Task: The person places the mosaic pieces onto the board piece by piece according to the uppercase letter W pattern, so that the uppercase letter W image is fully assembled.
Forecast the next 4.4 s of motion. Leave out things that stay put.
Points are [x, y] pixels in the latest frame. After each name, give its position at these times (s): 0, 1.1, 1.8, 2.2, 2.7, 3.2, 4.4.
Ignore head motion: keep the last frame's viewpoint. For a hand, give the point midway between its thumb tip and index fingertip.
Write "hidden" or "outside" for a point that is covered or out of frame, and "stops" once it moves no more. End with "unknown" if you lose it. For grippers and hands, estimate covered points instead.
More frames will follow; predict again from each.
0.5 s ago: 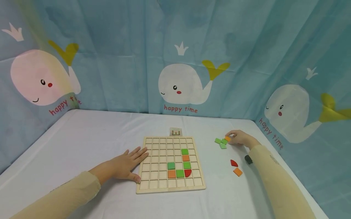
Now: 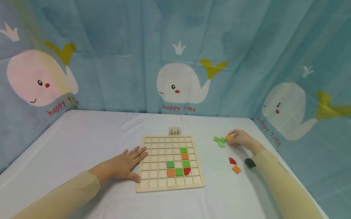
yellow-orange square tile: [229, 138] [214, 136] [198, 142] [189, 147] [181, 153] [174, 156] [170, 158]
right hand: [226, 140] [212, 138] [194, 143] [186, 148] [178, 153] [171, 155] [171, 153]

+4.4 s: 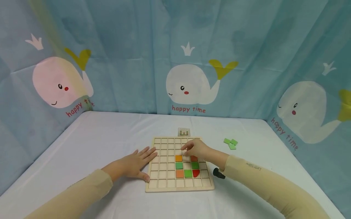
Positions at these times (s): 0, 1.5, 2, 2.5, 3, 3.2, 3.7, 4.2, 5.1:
light green square tile: [232, 147] [232, 147] [232, 147] [233, 146] [233, 147] [233, 147] [234, 143] [228, 140] [210, 144]
right hand: [179, 154] [227, 140] [231, 147] [231, 149] [231, 150] [231, 150] [232, 146] [226, 141] [208, 144]

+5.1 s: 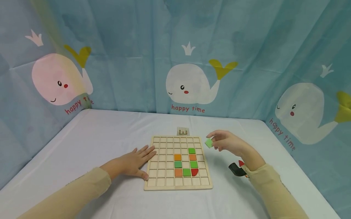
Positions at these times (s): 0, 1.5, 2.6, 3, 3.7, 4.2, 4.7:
light green square tile: [209, 143] [175, 167] [170, 172] stops
right hand: [207, 143] [172, 167] [165, 172] [170, 166] [199, 147] [216, 139] [228, 136]

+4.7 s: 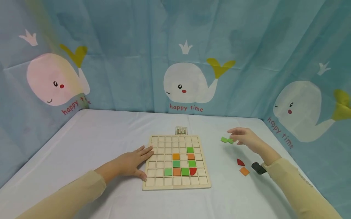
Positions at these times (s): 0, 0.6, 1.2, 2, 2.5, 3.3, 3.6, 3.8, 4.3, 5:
orange square tile: [245, 171] [245, 171] [245, 171] [245, 171] [245, 171] [244, 171] [240, 163] [237, 157] [222, 154] [200, 152]
right hand: [227, 135] [233, 146] [235, 159] [231, 147] [239, 163] [241, 175] [237, 166] [233, 160] [219, 155] [197, 151]

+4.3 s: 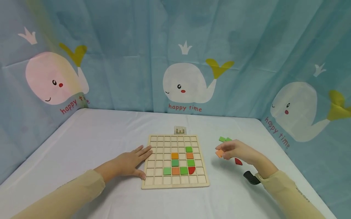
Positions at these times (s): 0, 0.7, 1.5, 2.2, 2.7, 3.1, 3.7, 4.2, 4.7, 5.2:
orange square tile: [220, 153] [199, 152] [179, 154] [170, 159] [164, 160] [160, 162] stops
right hand: [217, 154] [195, 150] [176, 152] [167, 158] [160, 158] [156, 160] [156, 161] [157, 158] [165, 154] [190, 144]

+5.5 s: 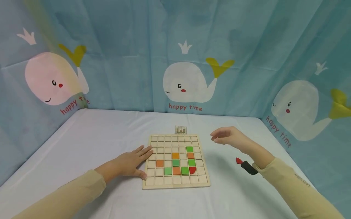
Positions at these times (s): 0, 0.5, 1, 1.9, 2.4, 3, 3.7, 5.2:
red quarter-circle tile: [239, 161] [239, 161] [239, 161] [239, 161] [240, 161] [240, 161] [213, 148] hidden
right hand: [209, 139] [230, 145] [237, 157] [235, 164] [237, 165] [233, 160] [208, 151] [157, 164]

